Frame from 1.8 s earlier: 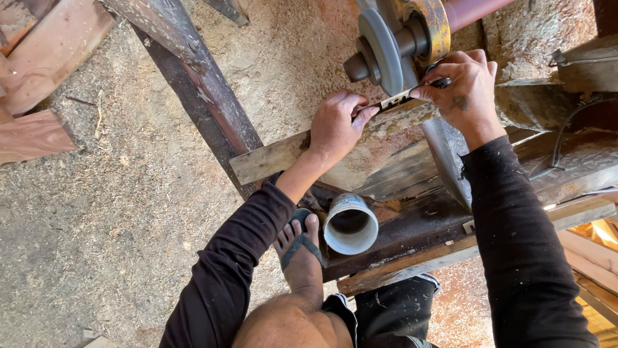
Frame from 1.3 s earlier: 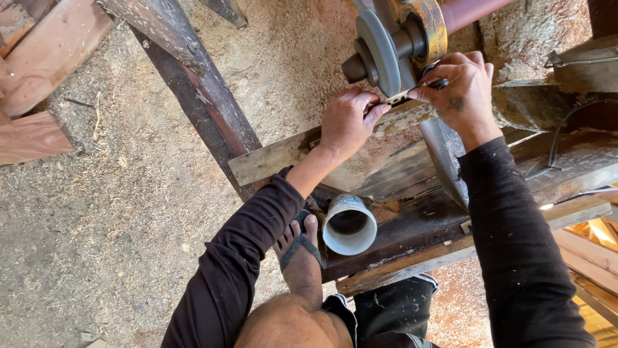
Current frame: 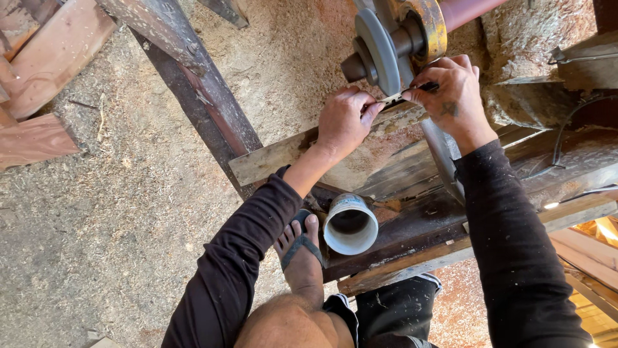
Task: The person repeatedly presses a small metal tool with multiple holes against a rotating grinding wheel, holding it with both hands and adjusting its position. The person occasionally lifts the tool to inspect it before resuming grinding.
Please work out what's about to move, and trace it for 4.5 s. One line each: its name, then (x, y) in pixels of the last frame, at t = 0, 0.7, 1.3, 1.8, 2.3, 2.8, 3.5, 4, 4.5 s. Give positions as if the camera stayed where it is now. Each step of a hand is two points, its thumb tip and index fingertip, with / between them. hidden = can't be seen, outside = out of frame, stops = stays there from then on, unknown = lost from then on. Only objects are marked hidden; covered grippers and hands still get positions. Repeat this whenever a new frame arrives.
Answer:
small metal blade with holes: (392, 99) (402, 96) (396, 98) (389, 102) (394, 98) (402, 95) (390, 102) (392, 100) (397, 83)
left hand: (382, 107)/(372, 108) (382, 110)/(370, 106) (377, 108)/(365, 111) (372, 110)/(360, 114) (382, 108)/(371, 105) (379, 109)/(366, 106) (377, 109)/(365, 110) (380, 107)/(368, 108) (383, 88)/(370, 88)
right hand: (403, 97)/(415, 84) (417, 91)/(432, 81) (418, 91)/(423, 77) (407, 99)/(414, 85) (407, 97)/(423, 84) (416, 92)/(432, 81) (401, 104)/(415, 88) (402, 103)/(414, 86) (401, 83)/(413, 77)

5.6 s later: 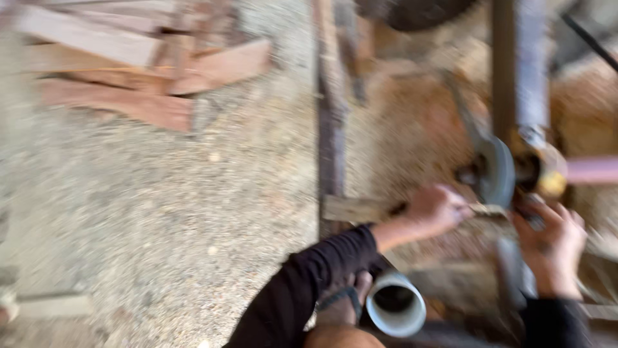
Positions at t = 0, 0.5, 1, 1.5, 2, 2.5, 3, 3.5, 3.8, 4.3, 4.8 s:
small metal blade with holes: (488, 211) (480, 220) (480, 220) (484, 222) (486, 222) (480, 222) (474, 222) (478, 222) stops
left hand: (477, 213)/(467, 213) (462, 222)/(451, 218) (470, 225)/(461, 220) (469, 227)/(456, 215) (475, 225)/(464, 217) (461, 221)/(450, 219) (456, 222)/(444, 221) (468, 224)/(458, 220) (463, 227)/(453, 215) (468, 229)/(457, 218) (463, 222)/(451, 219)
right hand: (516, 219)/(526, 213) (505, 231)/(516, 225) (489, 226)/(510, 218) (499, 226)/(519, 223) (494, 225)/(516, 222) (501, 232)/(522, 225) (494, 234)/(507, 227) (485, 226)/(508, 224) (492, 227)/(514, 224) (497, 226)/(519, 223) (486, 230)/(511, 218)

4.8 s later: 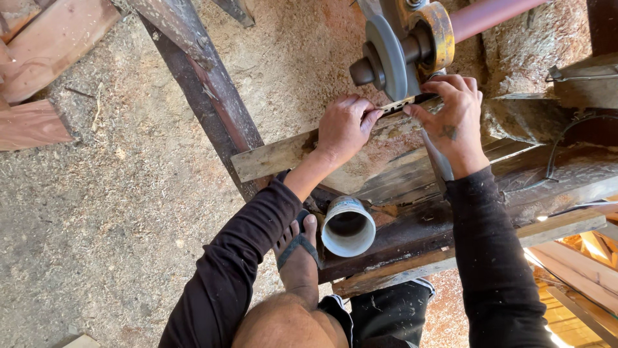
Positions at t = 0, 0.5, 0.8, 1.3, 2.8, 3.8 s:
right hand: (403, 112)/(424, 89) (402, 117)/(419, 97) (403, 110)/(419, 93) (415, 104)/(431, 88) (424, 111)/(434, 101) (408, 106)/(423, 92)

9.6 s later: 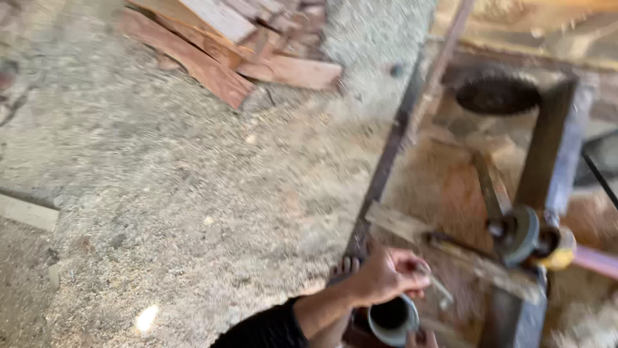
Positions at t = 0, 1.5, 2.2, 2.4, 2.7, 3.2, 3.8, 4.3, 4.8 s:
small metal blade with holes: (436, 285) (453, 335) (451, 335) (464, 328) (561, 281) (541, 259) (528, 248) (516, 278) (484, 303)
left hand: (426, 281)/(429, 275) (452, 332)/(450, 313) (442, 328)/(441, 309) (454, 318)/(453, 295) (524, 279)/(523, 250) (507, 256)/(506, 227) (494, 246)/(496, 219) (482, 267)/(488, 258) (457, 293)/(463, 288)
right hand: (422, 329)/(431, 327) outside outside outside/(484, 342) (586, 308)/(595, 297) (568, 286)/(580, 275) (552, 274)/(563, 260) (537, 296)/(544, 280) (500, 325)/(513, 311)

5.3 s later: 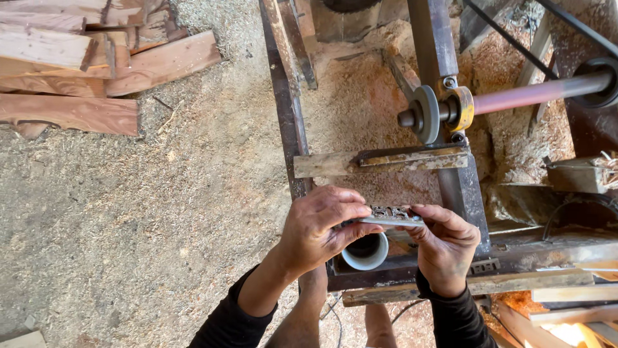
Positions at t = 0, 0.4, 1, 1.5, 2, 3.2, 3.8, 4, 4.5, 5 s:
small metal blade with holes: (390, 216) (399, 232) (401, 243) (404, 240) (398, 229) (386, 220) (394, 203) (391, 202) (376, 210) (381, 198)
left hand: (375, 232)/(368, 212) (388, 242)/(380, 224) (401, 256)/(392, 235) (399, 252)/(389, 231) (395, 235)/(382, 227) (372, 225)/(371, 211) (378, 207)/(375, 186) (376, 206)/(372, 186) (360, 216)/(356, 195) (365, 204)/(362, 185)
right hand: (413, 224)/(417, 208) (417, 239)/(421, 227) (415, 246)/(420, 238) (417, 243)/(421, 234) (405, 238)/(406, 223) (404, 230)/(403, 221) (411, 214)/(411, 205) (409, 212)/(409, 205) (396, 219)/(396, 212) (398, 206)/(400, 198)

